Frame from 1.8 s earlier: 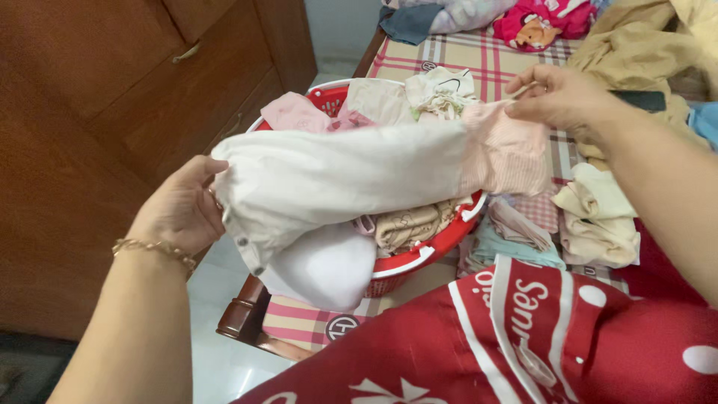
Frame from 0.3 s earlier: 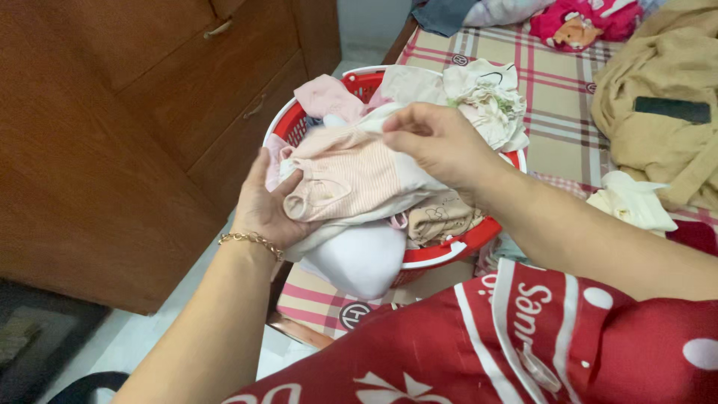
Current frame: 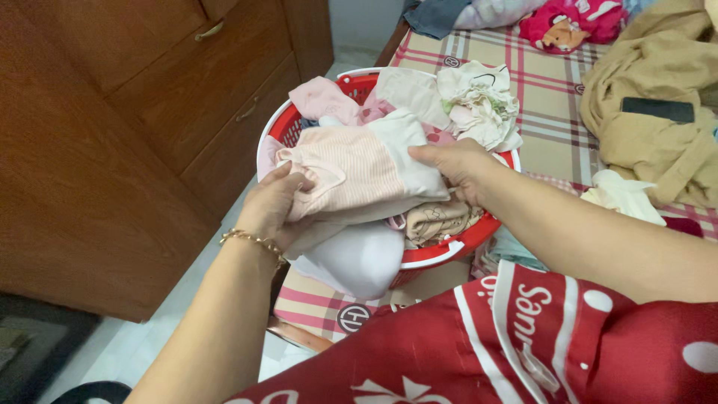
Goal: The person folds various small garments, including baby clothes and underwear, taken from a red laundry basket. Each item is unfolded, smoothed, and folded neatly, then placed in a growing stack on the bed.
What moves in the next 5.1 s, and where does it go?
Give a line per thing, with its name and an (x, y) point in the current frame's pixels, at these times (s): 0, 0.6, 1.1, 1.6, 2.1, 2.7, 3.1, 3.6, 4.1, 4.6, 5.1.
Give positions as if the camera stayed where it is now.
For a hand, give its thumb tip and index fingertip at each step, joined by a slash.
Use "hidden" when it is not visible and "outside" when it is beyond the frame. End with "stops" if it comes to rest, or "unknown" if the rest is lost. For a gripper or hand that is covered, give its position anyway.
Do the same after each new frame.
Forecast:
white and peach striped baby romper: (361, 174) (383, 95) (416, 166) (415, 174) (420, 198) (407, 157) (385, 135) (454, 123) (623, 235) (654, 267) (640, 282)
small pale pink folded garment: (534, 223) (534, 223) (534, 223) (534, 223) (534, 223) (534, 223) (534, 223) (534, 223) (534, 223) (525, 223) (519, 228)
left hand: (308, 185)/(294, 165) (295, 94)/(375, 87) (342, 160)/(316, 140) (429, 224)/(436, 174) (418, 263)/(444, 213) (388, 160)/(382, 167) (367, 136)/(383, 148) (420, 110)/(436, 135) (573, 222)/(554, 224) (515, 213)/(492, 226) (509, 228)/(484, 233)
right hand: (413, 152)/(418, 159) (409, 67)/(393, 67) (459, 200)/(450, 203) (483, 184)/(470, 191) (458, 157)/(452, 158) (484, 78)/(481, 84) (458, 136)/(438, 166) (489, 121)/(477, 114) (632, 230)/(628, 237) (664, 259)/(655, 262) (649, 271)/(640, 278)

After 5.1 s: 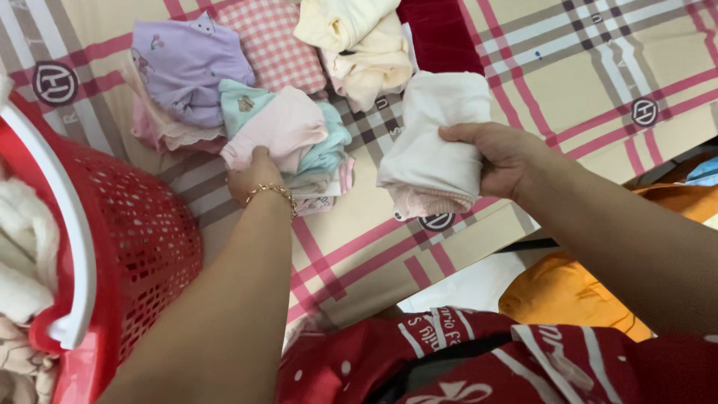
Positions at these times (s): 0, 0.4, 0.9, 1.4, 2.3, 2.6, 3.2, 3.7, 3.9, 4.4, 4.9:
white and peach striped baby romper: (435, 143) (430, 143) (390, 130) (379, 164) outside stops
small pale pink folded garment: (277, 129) (301, 122) (286, 150) (283, 155) outside stops
left hand: (262, 143)/(241, 163) (287, 138)/(252, 146) (275, 175)/(214, 189) (273, 178)/(186, 174) unknown
right hand: (439, 133)/(434, 132) (434, 134)/(431, 133) (393, 134)/(386, 123) (348, 156)/(350, 128) unknown

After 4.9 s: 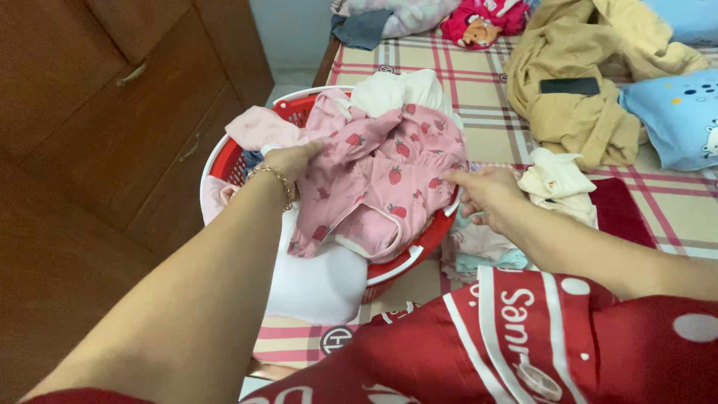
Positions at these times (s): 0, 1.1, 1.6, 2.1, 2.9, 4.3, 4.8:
pink strawberry-print dress with white frill: (381, 174) (338, 61) (354, 39) (351, 167) (339, 153) (353, 165) (351, 175)
left hand: (323, 143)/(315, 161) (194, 16)/outside (190, 27)/outside (295, 232)/(303, 189) (270, 176)/(279, 202) (292, 147)/(269, 124) (349, 190)/(327, 159)
right hand: (447, 178)/(464, 189) outside outside (449, 175)/(425, 152) (422, 126)/(423, 130) (384, 107)/(391, 88) (458, 145)/(463, 145)

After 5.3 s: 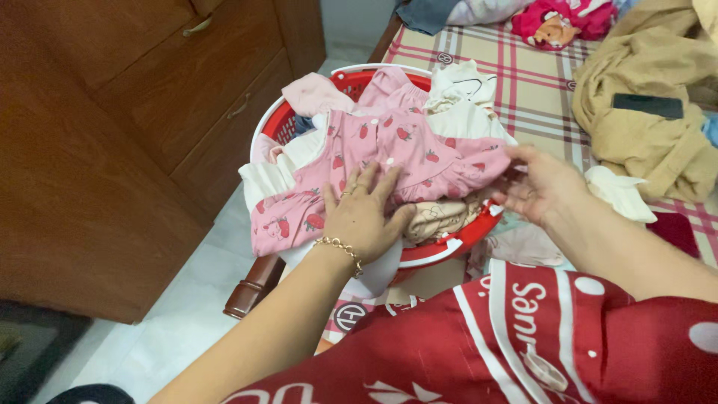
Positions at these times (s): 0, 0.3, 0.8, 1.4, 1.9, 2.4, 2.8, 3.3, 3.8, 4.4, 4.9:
pink strawberry-print dress with white frill: (381, 168) (363, 158) (332, 182) (331, 187) (337, 175) (347, 162) (342, 98) (568, 175) (617, 242) (600, 257) (599, 261)
left hand: (410, 214)/(394, 168) (331, 198)/(320, 173) (261, 217)/(285, 233) (252, 198)/(279, 198) (296, 144)/(282, 136) (396, 188)/(361, 152) (307, 91)/(339, 71) (547, 178)/(536, 166) (556, 231)/(537, 221) (541, 184)/(540, 174) (473, 176)/(459, 145)
right hand: (507, 148)/(504, 152) (380, 81)/(389, 92) (309, 252)/(300, 204) (321, 209)/(309, 199) (349, 190)/(343, 170) (439, 167)/(435, 174) (461, 136)/(429, 170) (574, 172)/(551, 159) (618, 246)/(608, 241) (588, 257)/(587, 255) (530, 184)/(527, 167)

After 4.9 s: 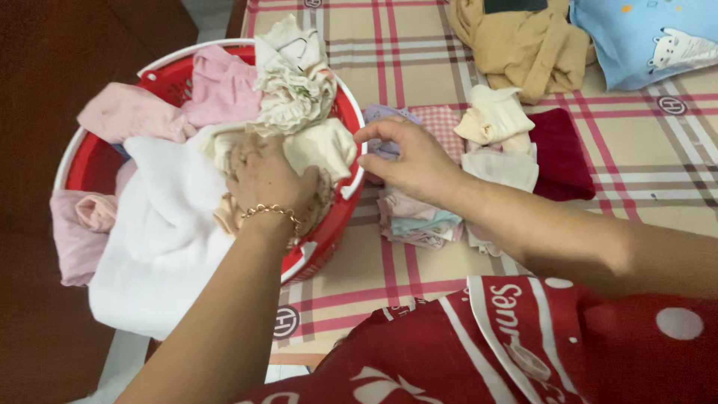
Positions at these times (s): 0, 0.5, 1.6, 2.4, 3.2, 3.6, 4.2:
cream ribbed top with flower decorations: (303, 148) (296, 167) (284, 128) (252, 201) (247, 191) (266, 185) (234, 139)
left hand: (312, 168)/(285, 137) (251, 193)/(254, 176) (215, 150)/(228, 139) (64, 190)/(100, 190) (68, 220)/(130, 145) (97, 215)/(181, 200) (4, 48)/(52, 55)
right hand: (364, 165)/(360, 142) (299, 200)/(289, 152) (178, 85)/(184, 83) (275, 95)/(288, 84) (156, 108)/(139, 129) (168, 71)/(173, 59) (171, 29)/(173, 3)

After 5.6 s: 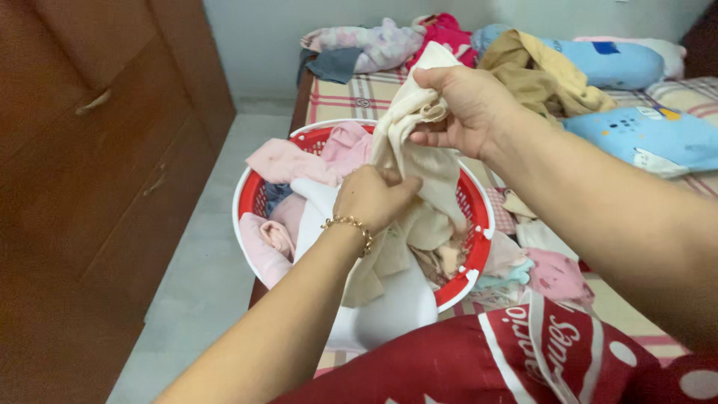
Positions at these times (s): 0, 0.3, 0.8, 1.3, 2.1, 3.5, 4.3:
cream ribbed top with flower decorations: (413, 174) (376, 128) (343, 123) (314, 90) (416, 218) (457, 199) (535, 248)
left hand: (419, 183)/(403, 195) (401, 158)/(366, 156) (360, 158)/(333, 175) (260, 221)/(255, 206) (363, 331)/(370, 321) (381, 182)/(356, 187) (489, 269)/(475, 241)
right hand: (420, 71)/(409, 87) (374, 7)/(364, 28) outside (390, 19)/(374, 28) (471, 186)/(472, 187) (557, 189)/(548, 194) (571, 230)/(555, 227)

